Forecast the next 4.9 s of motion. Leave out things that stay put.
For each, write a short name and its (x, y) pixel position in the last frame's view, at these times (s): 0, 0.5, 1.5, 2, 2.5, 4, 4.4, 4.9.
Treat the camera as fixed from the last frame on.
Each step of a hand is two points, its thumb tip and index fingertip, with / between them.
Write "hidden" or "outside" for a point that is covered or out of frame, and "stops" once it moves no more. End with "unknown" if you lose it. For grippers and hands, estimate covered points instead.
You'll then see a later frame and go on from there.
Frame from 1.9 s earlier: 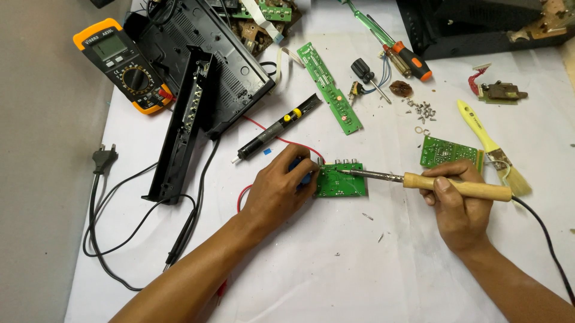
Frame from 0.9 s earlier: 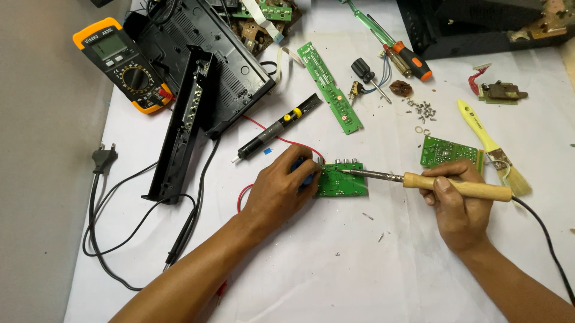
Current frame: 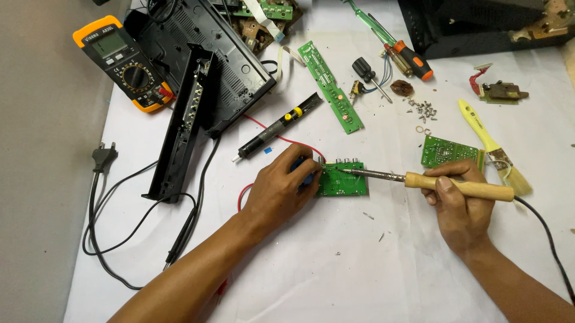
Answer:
wooden-handled soldering iron: (422, 181) (422, 181) (425, 181) (427, 181) (430, 181) (418, 180) (411, 185) (407, 188)
blue spool of solder wire: (302, 170) (303, 171) (304, 174) (305, 174) (306, 178) (290, 172) stops
left hand: (315, 169)/(318, 168) (315, 171)/(318, 169) (317, 170)/(318, 168) (317, 169)/(317, 166) (320, 177)/(319, 171) (299, 178)/(300, 167) stops
right hand: (442, 179)/(437, 177) (443, 179)/(437, 177) (445, 178)/(439, 177) (448, 178)/(441, 177) (453, 178)/(445, 177) (439, 179)/(435, 175) (429, 184)/(424, 180) (422, 190)/(422, 182)

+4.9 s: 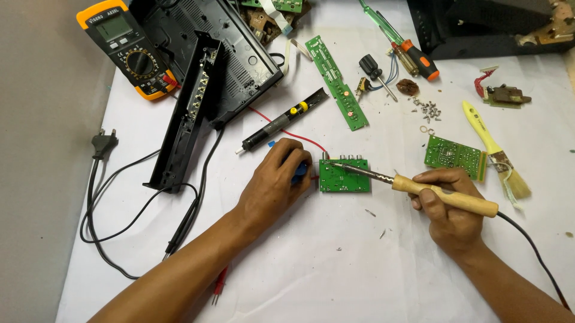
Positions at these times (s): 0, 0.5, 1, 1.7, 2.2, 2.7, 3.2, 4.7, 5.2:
left hand: (306, 169)/(307, 162) (309, 167)/(307, 161) (310, 166)/(308, 161) (312, 166)/(310, 163) (316, 164)/(310, 163) (316, 166)/(312, 163) (317, 166)/(314, 163) (313, 160)/(309, 159) (313, 161)/(307, 160)

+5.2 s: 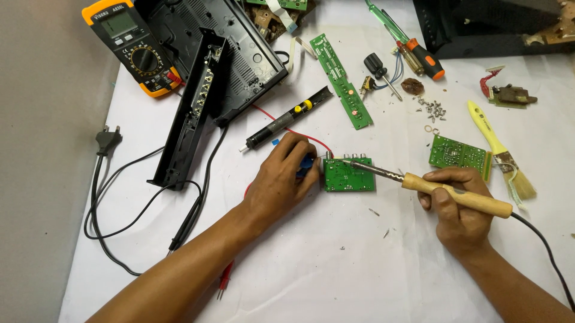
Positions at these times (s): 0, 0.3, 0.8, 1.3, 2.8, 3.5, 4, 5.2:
wooden-handled soldering iron: (420, 185) (423, 184) (416, 185) (417, 185) (415, 194) (411, 191) stops
blue spool of solder wire: (305, 163) (300, 162) (298, 163) (297, 162) (294, 154) (296, 156) stops
right hand: (438, 187)/(433, 180) (443, 186)/(437, 180) (434, 190)/(429, 179) (435, 189)/(431, 180) (432, 199)/(430, 185) (427, 198)/(428, 185) stops

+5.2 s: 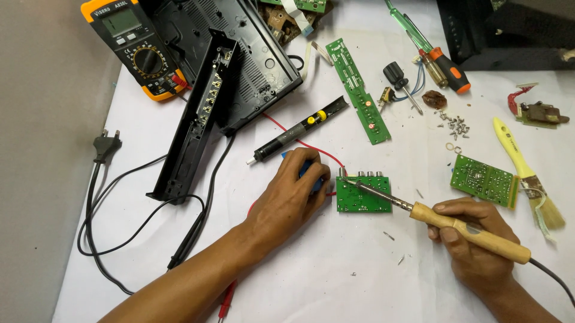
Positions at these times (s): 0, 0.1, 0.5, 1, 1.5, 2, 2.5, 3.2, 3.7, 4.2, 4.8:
blue spool of solder wire: (311, 176) (311, 176) (312, 176) (313, 176) (314, 177) (314, 177) (316, 178) (321, 180) stops

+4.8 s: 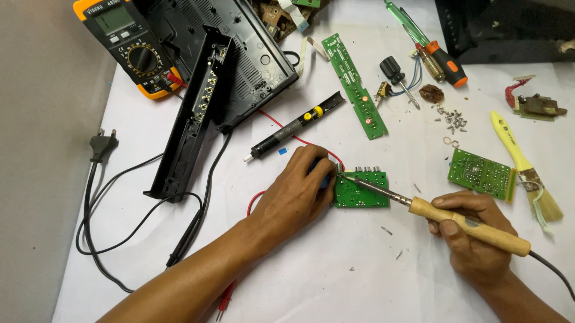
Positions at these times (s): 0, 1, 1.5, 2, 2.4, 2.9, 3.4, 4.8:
wooden-handled soldering iron: (429, 212) (430, 212) (459, 203) (447, 232) (442, 235) (455, 233) (458, 232) (494, 201)
blue spool of solder wire: (321, 176) (319, 176) (309, 180) (363, 260) (362, 257) (361, 254) (354, 253) (287, 178)
left hand: (331, 178)/(332, 174) (333, 177)/(328, 176) (326, 177)/(324, 175) (387, 268)/(386, 264) (388, 264)/(386, 260) (386, 264)/(389, 253) (389, 264)/(374, 252) (308, 179)/(306, 173)
right hand: (446, 219)/(445, 204) (448, 220)/(447, 204) (492, 222)/(480, 199) (410, 285)/(434, 263) (398, 279)/(430, 264) (412, 267)/(438, 264) (418, 263)/(437, 262) (536, 225)/(518, 201)

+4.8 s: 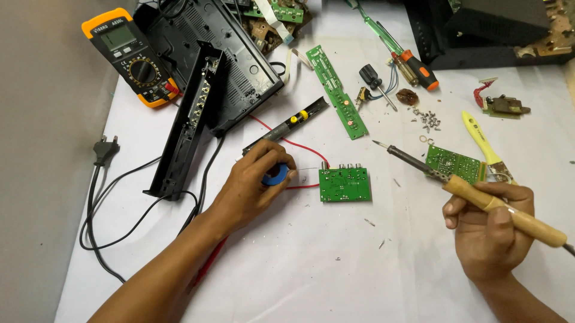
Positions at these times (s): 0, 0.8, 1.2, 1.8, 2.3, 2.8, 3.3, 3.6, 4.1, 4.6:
wooden-handled soldering iron: (463, 189) (429, 191) (421, 196) (418, 196) (416, 196) (416, 197) (416, 197) (416, 196) (422, 195) (421, 196)
blue spool of solder wire: (275, 173) (286, 177) (288, 178) (290, 179) stops
left hand: (294, 174)/(292, 168) (305, 178)/(300, 175) (305, 180)/(302, 177) (307, 180)/(304, 177) (308, 180)/(304, 178) (308, 180)/(304, 178) (309, 181)/(306, 179) (312, 183)/(308, 179) (307, 178)/(304, 178) (313, 183)/(307, 180)
right hand: (498, 207)/(484, 189) (445, 188)/(445, 190) (434, 193)/(437, 195) (431, 195)/(432, 194) (429, 195)/(429, 195) (430, 196)/(429, 195) (430, 195)/(430, 194) (431, 195)/(429, 194) (442, 192)/(440, 192) (438, 193)/(437, 194)

